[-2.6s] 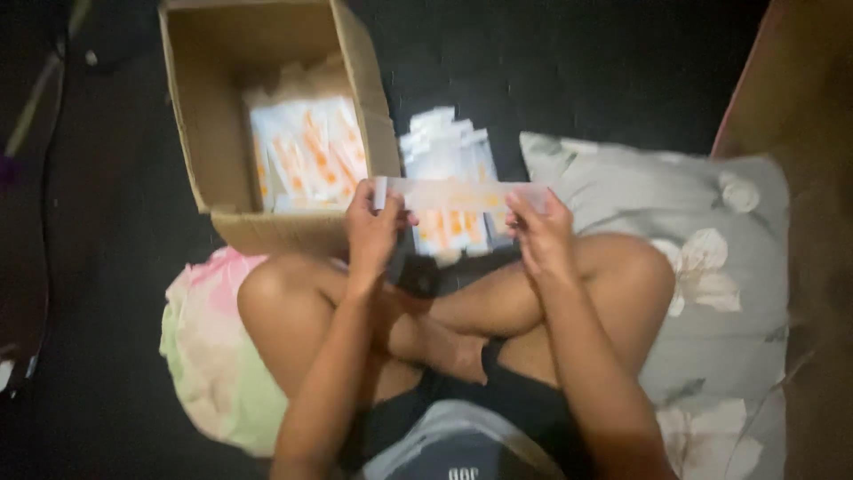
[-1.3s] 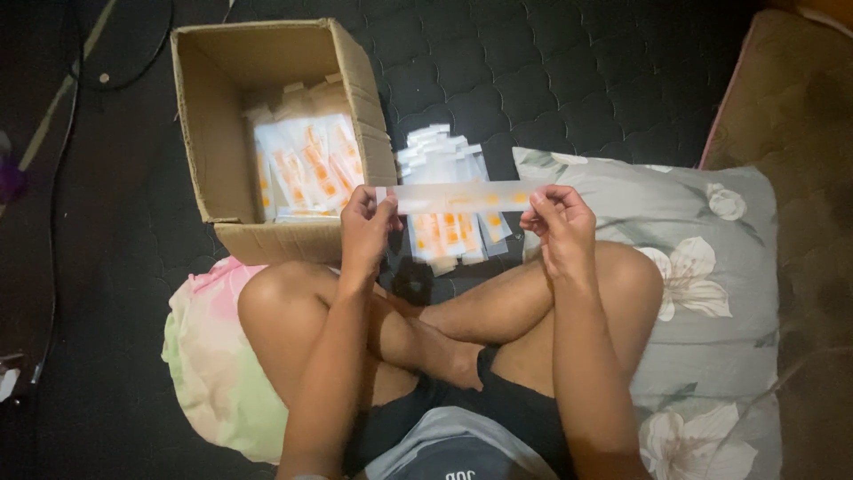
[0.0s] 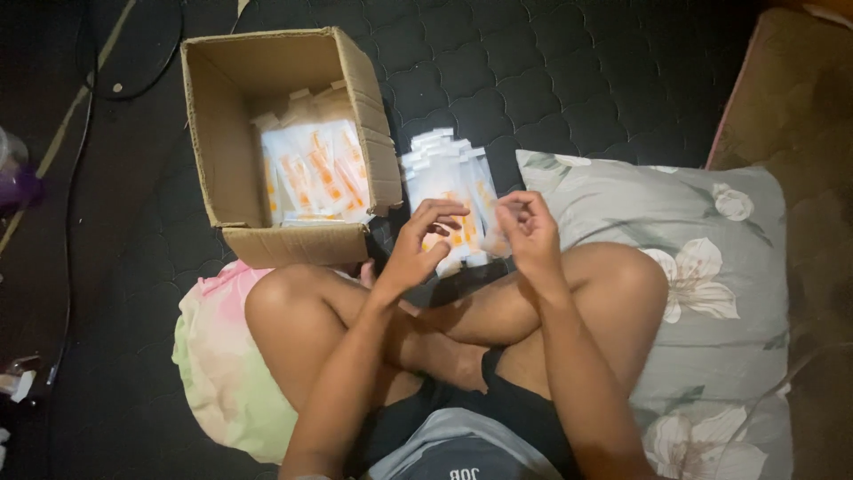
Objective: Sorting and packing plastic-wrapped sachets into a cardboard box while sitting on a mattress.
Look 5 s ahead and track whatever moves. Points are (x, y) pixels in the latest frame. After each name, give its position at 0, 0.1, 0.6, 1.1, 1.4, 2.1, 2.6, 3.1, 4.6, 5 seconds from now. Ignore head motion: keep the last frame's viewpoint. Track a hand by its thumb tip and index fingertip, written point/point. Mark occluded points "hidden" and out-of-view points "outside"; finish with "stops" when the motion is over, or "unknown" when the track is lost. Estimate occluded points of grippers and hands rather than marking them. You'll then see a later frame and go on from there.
translucent sachet with orange print: (494, 229) (490, 230) (452, 236) (452, 233) (449, 237) (444, 238) (443, 237) (477, 247) (434, 212) (435, 216)
left hand: (448, 248)/(465, 214) (462, 231)/(466, 210) (429, 183)/(430, 185) (428, 173)/(427, 173) (425, 177)/(424, 177) (423, 177)/(422, 177) (423, 176)/(422, 175) (456, 246)/(457, 246) (426, 166)/(420, 165) (427, 169)/(424, 167)
right hand: (500, 206)/(503, 199) (489, 216)/(493, 203) (459, 242)/(463, 222) (464, 278)/(460, 262) (464, 284)/(457, 265) (457, 293)/(451, 282) (456, 294)/(445, 285) (495, 247)/(491, 243) (460, 281)/(447, 282) (457, 285)/(445, 286)

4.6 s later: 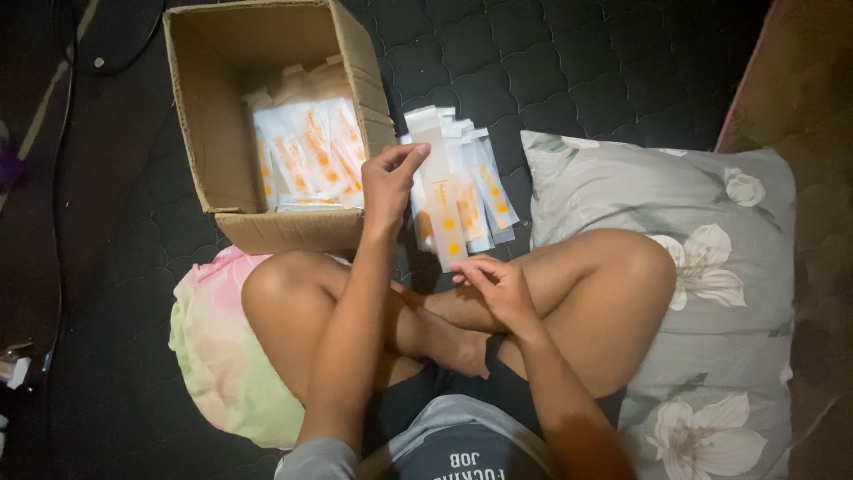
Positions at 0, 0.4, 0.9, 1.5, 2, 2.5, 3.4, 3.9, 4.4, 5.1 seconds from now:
translucent sachet with orange print: hidden hidden hidden hidden hidden hidden (295, 100) (350, 132) (459, 159) (463, 194)
left hand: (430, 146)/(424, 145) (431, 148)/(427, 147) (437, 151)/(439, 149) (440, 167)/(418, 143) (389, 104)/(384, 96) (321, 176)/(317, 165) (329, 137)/(324, 124) (363, 130)/(344, 137) (403, 176)/(406, 168) (411, 194)/(404, 172)
right hand: (464, 266)/(451, 267) (461, 270)/(448, 271) (455, 261)/(445, 264) (447, 255)/(453, 243) (397, 222)/(404, 210) (325, 172)/(323, 153) (341, 161)/(337, 150) (362, 154)/(348, 122) (511, 144)/(517, 112) (519, 181)/(521, 174)

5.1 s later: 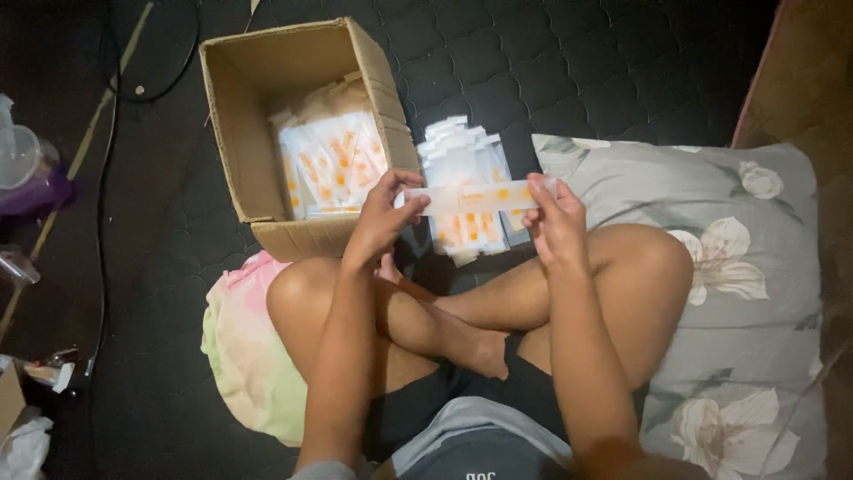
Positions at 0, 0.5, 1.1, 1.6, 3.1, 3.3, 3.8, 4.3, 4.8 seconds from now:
translucent sachet with orange print: (477, 197) (475, 197) (473, 197) (472, 193) (470, 218) (467, 206) stops
left hand: (427, 198)/(420, 179) (419, 202)/(421, 193) (418, 199)/(421, 191) (415, 191)/(419, 183) (453, 147)/(455, 149) (450, 135)/(451, 137) (450, 138)/(452, 141) (451, 136)/(452, 139) (436, 136)/(438, 139)
right hand: (531, 183)/(532, 176) (545, 184)/(539, 175) (544, 188)/(538, 177) (545, 187)/(537, 176) (477, 226)/(480, 217) (481, 251)/(482, 239) (480, 261)/(476, 251) (479, 260)/(472, 250) (485, 250)/(485, 249)

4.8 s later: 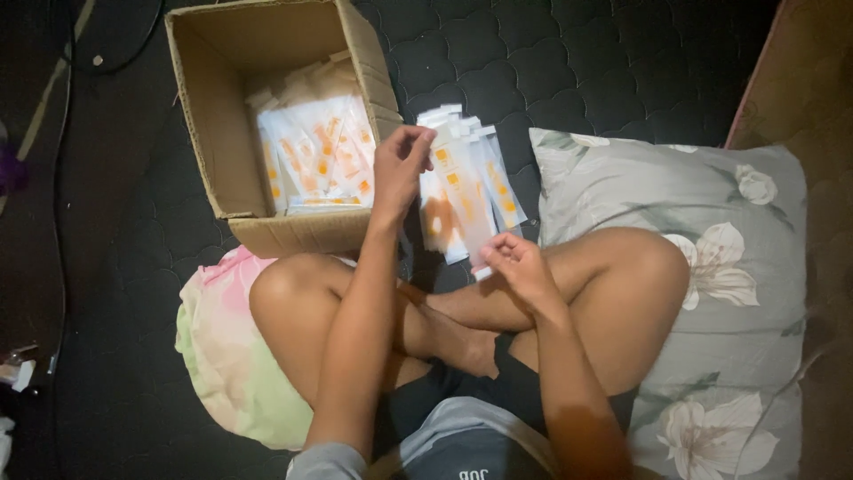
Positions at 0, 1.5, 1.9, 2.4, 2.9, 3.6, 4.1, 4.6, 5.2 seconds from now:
translucent sachet with orange print: (462, 203) (487, 206) (486, 208) (477, 209) (484, 207) (498, 216) (472, 238) (445, 219) (459, 211)
left hand: (431, 129)/(433, 133) (405, 203)/(405, 198) (404, 209)/(405, 202) (398, 214)/(398, 207) (402, 216)/(402, 210) (469, 225)/(476, 210) (462, 204)/(468, 206) (427, 177)/(435, 174) (449, 165)/(452, 163)
right hand: (479, 251)/(478, 250) (522, 207)/(530, 208) (520, 209)/(527, 209) (520, 211)/(522, 211) (532, 207)/(535, 207) (496, 218)/(506, 201) (472, 232)/(478, 213) (454, 286)/(451, 278) (473, 278)/(455, 269)

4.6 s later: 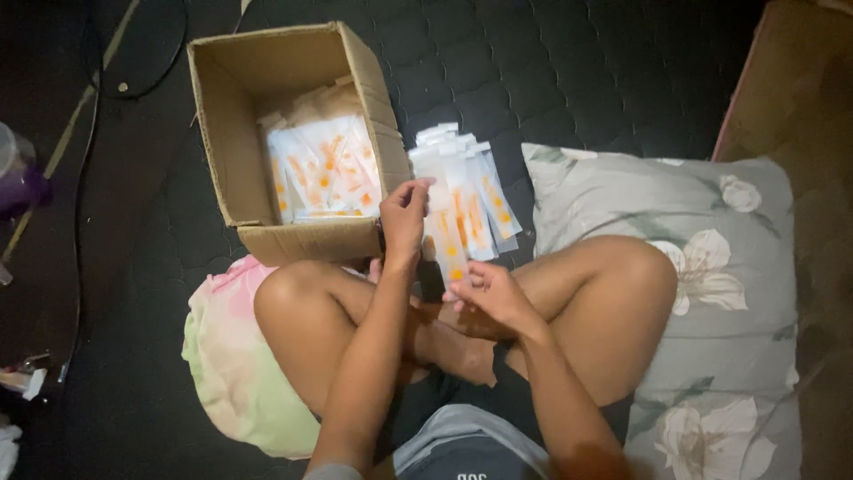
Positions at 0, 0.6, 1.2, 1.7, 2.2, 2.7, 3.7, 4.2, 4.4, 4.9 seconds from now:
translucent sachet with orange print: (443, 224) (455, 217) (454, 218) (452, 223) (473, 240) (468, 245) (449, 227) stops
left hand: (425, 184)/(433, 182) (445, 173)/(449, 172) (440, 171)/(444, 174) (440, 171)/(443, 173) (462, 232)/(454, 230) (477, 214)/(476, 215) (432, 169)/(434, 172) (444, 162)/(446, 165) stops
right hand: (451, 287)/(448, 280) (469, 280)/(452, 272) (467, 280)/(447, 277) (464, 279)/(444, 281) (492, 247)/(472, 243) (482, 237)/(465, 233) (464, 274)/(447, 269) (465, 275)/(456, 273) stops

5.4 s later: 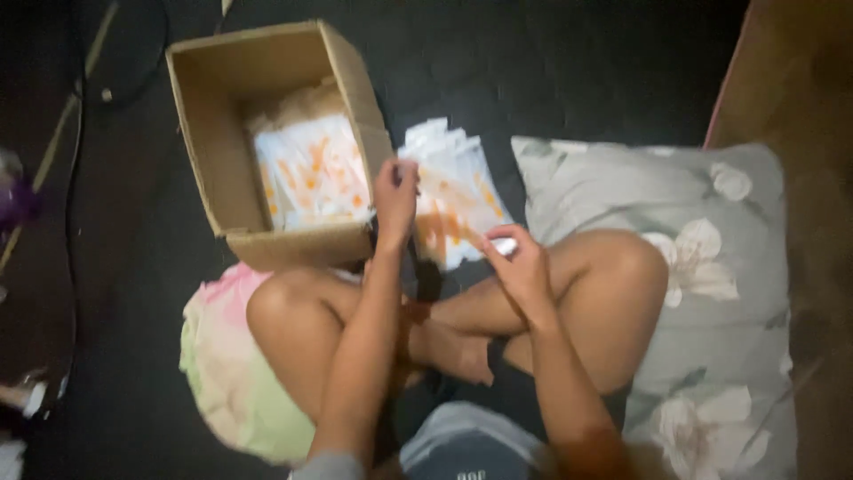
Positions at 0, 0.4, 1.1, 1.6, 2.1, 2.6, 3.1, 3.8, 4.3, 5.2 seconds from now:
translucent sachet with orange print: (456, 209) (488, 192) (481, 180) (483, 184) (484, 186) (490, 198) (456, 216) (443, 211) (442, 203) (435, 204)
left hand: (411, 165)/(413, 170) (441, 197)/(439, 193) (410, 192)/(410, 191) (410, 191)/(412, 188) (410, 191)/(412, 189) (446, 242)/(445, 214) (450, 201)/(454, 204) (427, 164)/(431, 167) (428, 158)/(434, 160) (412, 163)/(417, 163)
right hand: (482, 243)/(490, 235) (458, 206)/(465, 206) (518, 178)/(524, 183) (520, 187)/(527, 190) (519, 187)/(526, 188) (502, 184)/(509, 180) (459, 209)/(465, 193) (454, 268)/(446, 267) stops

